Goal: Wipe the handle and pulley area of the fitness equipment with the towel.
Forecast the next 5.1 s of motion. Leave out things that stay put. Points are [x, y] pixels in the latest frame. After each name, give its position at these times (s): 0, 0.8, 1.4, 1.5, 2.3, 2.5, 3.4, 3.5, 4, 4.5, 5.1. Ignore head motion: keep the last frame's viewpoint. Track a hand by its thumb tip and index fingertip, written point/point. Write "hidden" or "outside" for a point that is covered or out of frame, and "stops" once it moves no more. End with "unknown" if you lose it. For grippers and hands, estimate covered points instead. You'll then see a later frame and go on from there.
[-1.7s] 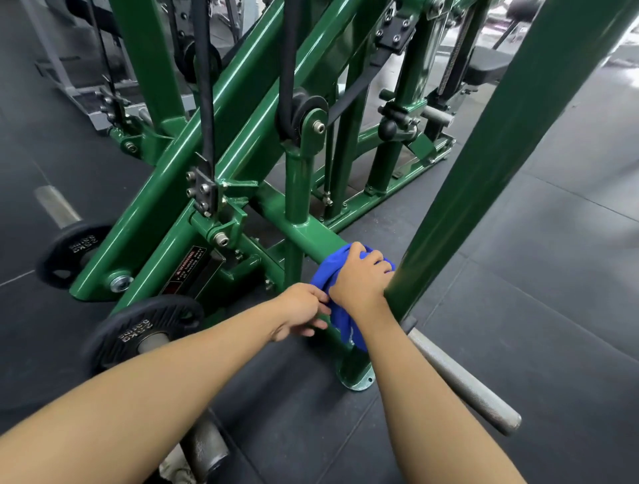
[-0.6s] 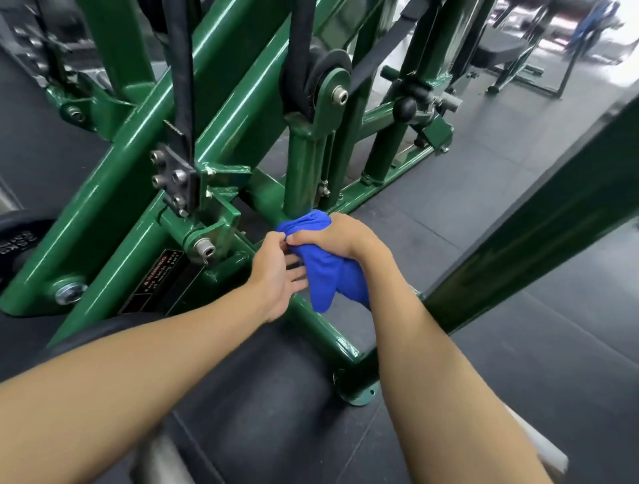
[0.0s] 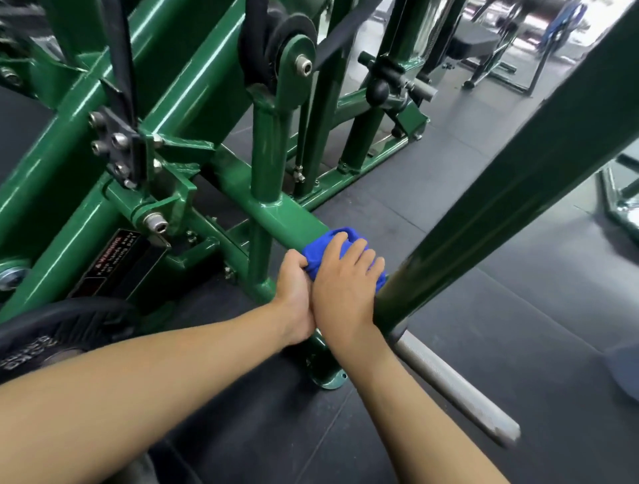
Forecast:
blue towel: [334, 250] [310, 309] [265, 281] [264, 280] [304, 314] [279, 301] [264, 284] [265, 289] [273, 291] [292, 309] [263, 250]
left hand: [311, 263]/[342, 264] [289, 300]/[313, 280] [246, 304]/[245, 299] [245, 302]/[243, 297] [233, 327]/[245, 298] [229, 327]/[237, 301] [274, 243]/[257, 229] [274, 244]/[256, 228] [274, 244]/[255, 227] [252, 270]/[245, 249] [231, 288]/[236, 277]
right hand: [337, 265]/[348, 245] [319, 348]/[331, 319] [288, 287]/[291, 275] [286, 294]/[285, 286] [301, 341]/[320, 335] [285, 323]/[295, 310] [257, 303]/[275, 292] [268, 309]/[281, 298] [269, 327]/[290, 308] [302, 338]/[303, 334] [244, 264]/[262, 237]

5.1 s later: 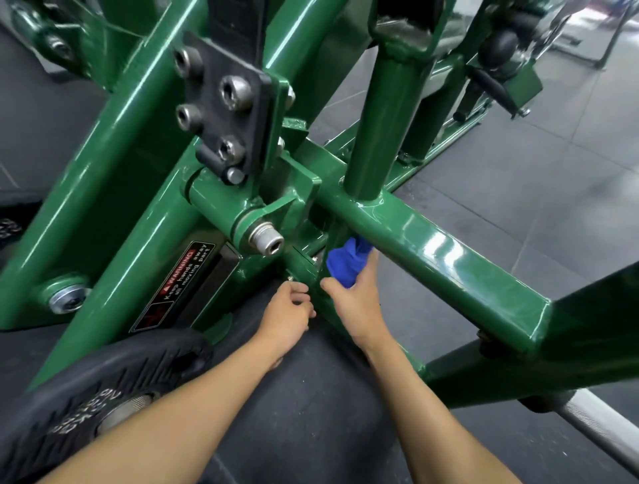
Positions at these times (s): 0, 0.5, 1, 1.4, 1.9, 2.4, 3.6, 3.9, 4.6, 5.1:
blue towel: [347, 260] [340, 265] [334, 247] [329, 274] [322, 292] [311, 306] [352, 312] [431, 372] [474, 356] [461, 360]
left hand: [304, 306]/[309, 292] [334, 279]/[329, 266] [327, 223]/[326, 209] [332, 228]/[349, 240] [322, 257]/[335, 270] [305, 298]/[318, 279] [344, 294]/[345, 290] [432, 330]/[438, 339] [486, 369]/[495, 359] [458, 364]/[467, 368]
right hand: [325, 278]/[344, 244] [340, 285]/[335, 256] [373, 253]/[415, 213] [368, 231]/[417, 213] [370, 230]/[419, 213] [372, 228]/[421, 211] [371, 232]/[419, 214] [382, 232]/[418, 205] outside [553, 418]/[572, 371]

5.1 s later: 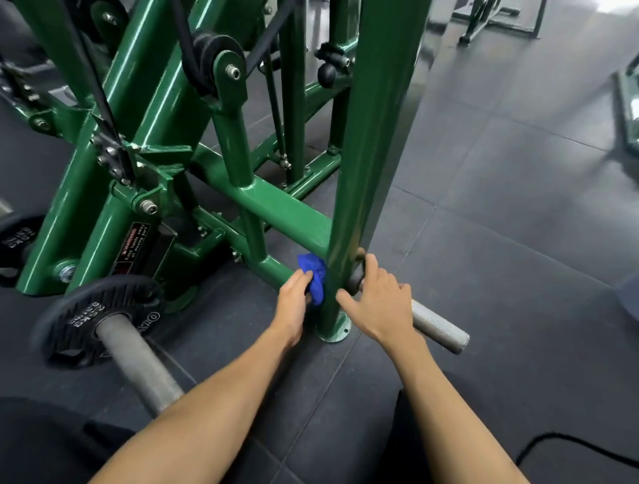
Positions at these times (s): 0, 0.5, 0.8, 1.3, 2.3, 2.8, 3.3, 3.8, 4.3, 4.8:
blue towel: [313, 274] [317, 293] [316, 309] [315, 310] [344, 246] [397, 186] [405, 119] outside hidden hidden
left hand: [311, 277]/[318, 279] [316, 308]/[323, 303] [316, 323]/[323, 311] [315, 321]/[319, 309] [336, 238]/[335, 225] [342, 169]/[353, 163] [440, 16]/outside outside unknown
right hand: [340, 288]/[365, 267] [349, 300]/[370, 259] [353, 302]/[372, 258] [353, 304]/[372, 260] [381, 255]/[379, 242] [432, 211]/[442, 191] [460, 26]/[423, 22] outside unknown

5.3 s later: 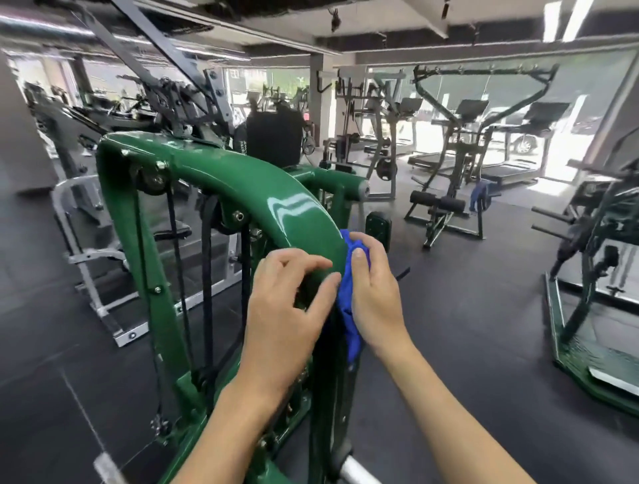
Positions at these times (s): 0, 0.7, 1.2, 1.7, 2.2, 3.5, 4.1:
blue towel: [347, 291] [352, 270] [366, 320] [365, 364] [352, 416] outside outside
left hand: [331, 281]/[327, 269] [320, 237]/[324, 232] [360, 333]/[346, 300] [362, 377]/[347, 359] [365, 418]/[345, 418] [330, 477]/outside [322, 482]/outside
right hand: [359, 251]/[348, 237] [334, 224]/[319, 230] [359, 307]/[344, 296] [360, 363]/[345, 350] [343, 404]/[323, 415] outside outside

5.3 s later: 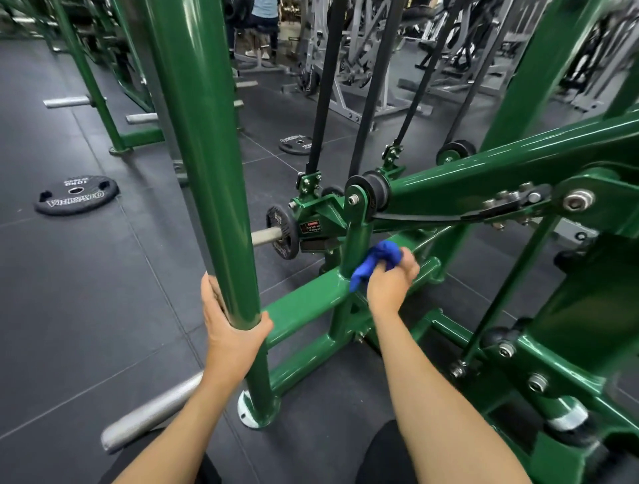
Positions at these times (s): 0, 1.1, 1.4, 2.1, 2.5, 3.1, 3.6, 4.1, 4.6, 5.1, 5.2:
blue towel: [375, 261] [339, 308] [358, 296] [284, 345] [281, 351] [274, 395] [274, 396] [275, 379] stops
left hand: [270, 318]/[210, 272] [265, 312]/[207, 272] [265, 312]/[208, 275] [266, 311]/[210, 273] [265, 312]/[209, 275] [268, 315]/[207, 273] [266, 379]/[225, 345] stops
right hand: [382, 267]/[397, 254] [342, 308]/[343, 298] [364, 293]/[370, 288] [290, 342]/[286, 341] [280, 351]/[286, 336] [275, 402]/[274, 381] [277, 415]/[272, 375] [284, 400]/[272, 366] [260, 417]/[271, 383] [257, 418]/[263, 383] [260, 419]/[264, 381]

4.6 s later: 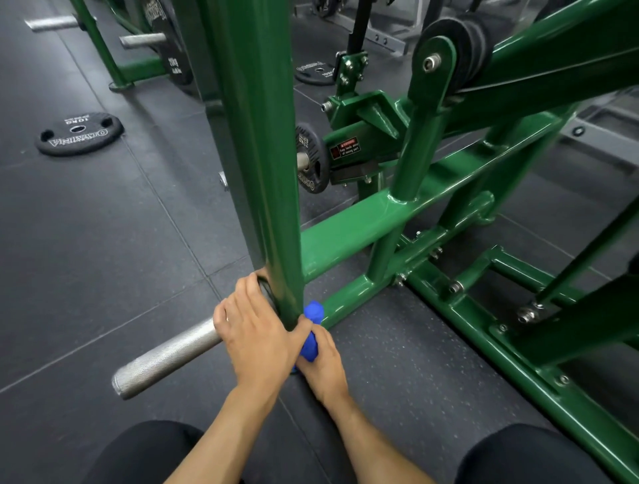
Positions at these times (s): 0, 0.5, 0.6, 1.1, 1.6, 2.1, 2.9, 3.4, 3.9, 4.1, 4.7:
blue towel: [312, 330] [309, 326] [309, 326] [311, 323] [313, 339] [312, 336] [310, 347] [314, 341] [316, 335] [320, 323] [318, 326]
right hand: [294, 361]/[304, 326] [291, 362]/[296, 325] [295, 363]/[297, 323] [320, 348]/[310, 314] [297, 360]/[302, 343] [301, 354]/[294, 342] [308, 352]/[297, 346] [308, 342]/[298, 342] [307, 337]/[297, 340] [307, 329]/[303, 332] [308, 333]/[302, 336]

